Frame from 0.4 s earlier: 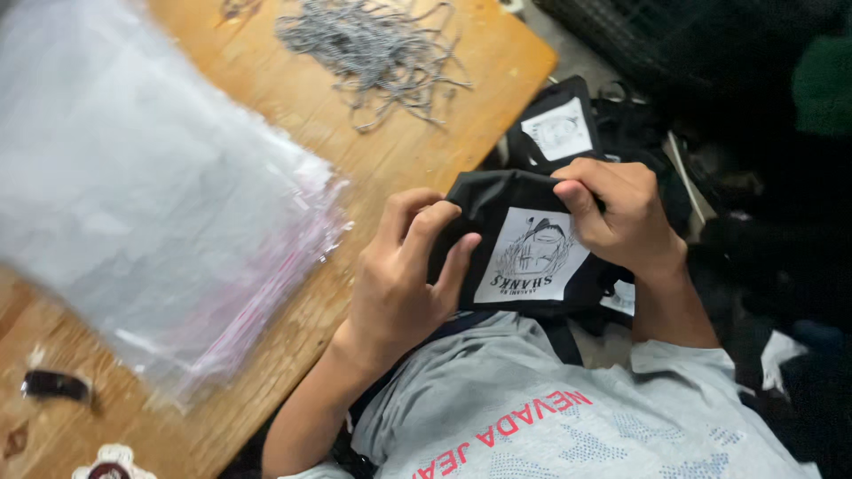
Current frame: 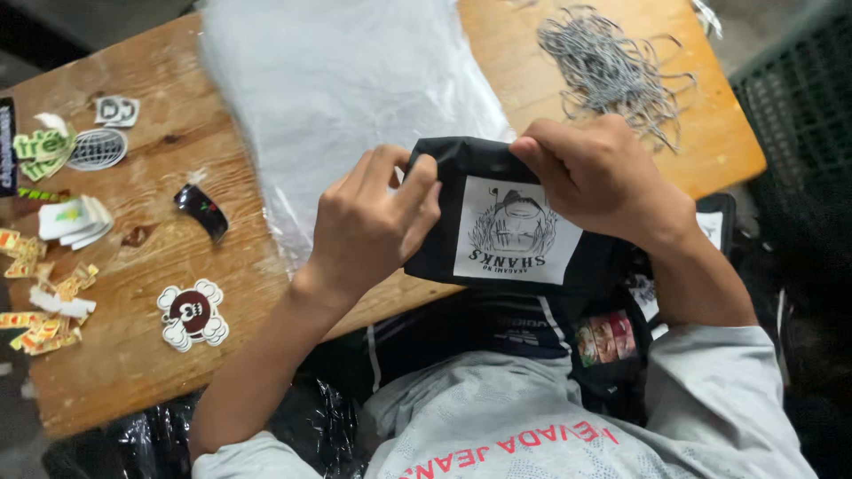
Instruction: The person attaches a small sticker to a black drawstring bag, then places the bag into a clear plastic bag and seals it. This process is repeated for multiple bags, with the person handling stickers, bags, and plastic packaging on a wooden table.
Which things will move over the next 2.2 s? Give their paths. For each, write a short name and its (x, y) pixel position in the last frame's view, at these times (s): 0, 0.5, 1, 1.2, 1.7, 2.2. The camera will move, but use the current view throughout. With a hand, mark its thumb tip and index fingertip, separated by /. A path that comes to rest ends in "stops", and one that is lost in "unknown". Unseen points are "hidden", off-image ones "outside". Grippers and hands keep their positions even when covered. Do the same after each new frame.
black pouch with white Shanks print: (509, 220) (354, 139) (369, 146) (368, 153) (373, 148) (354, 86)
left hand: (435, 179)/(428, 168) (235, 130)/(252, 136) (259, 140)/(276, 146) (261, 137)/(279, 147) (265, 117)/(270, 132) (313, 140)/(297, 103)
right hand: (522, 141)/(536, 167) (444, 78)/(455, 41) (433, 79)/(453, 63) (427, 80)/(453, 79) (437, 62)/(445, 85) (448, 75)/(460, 120)

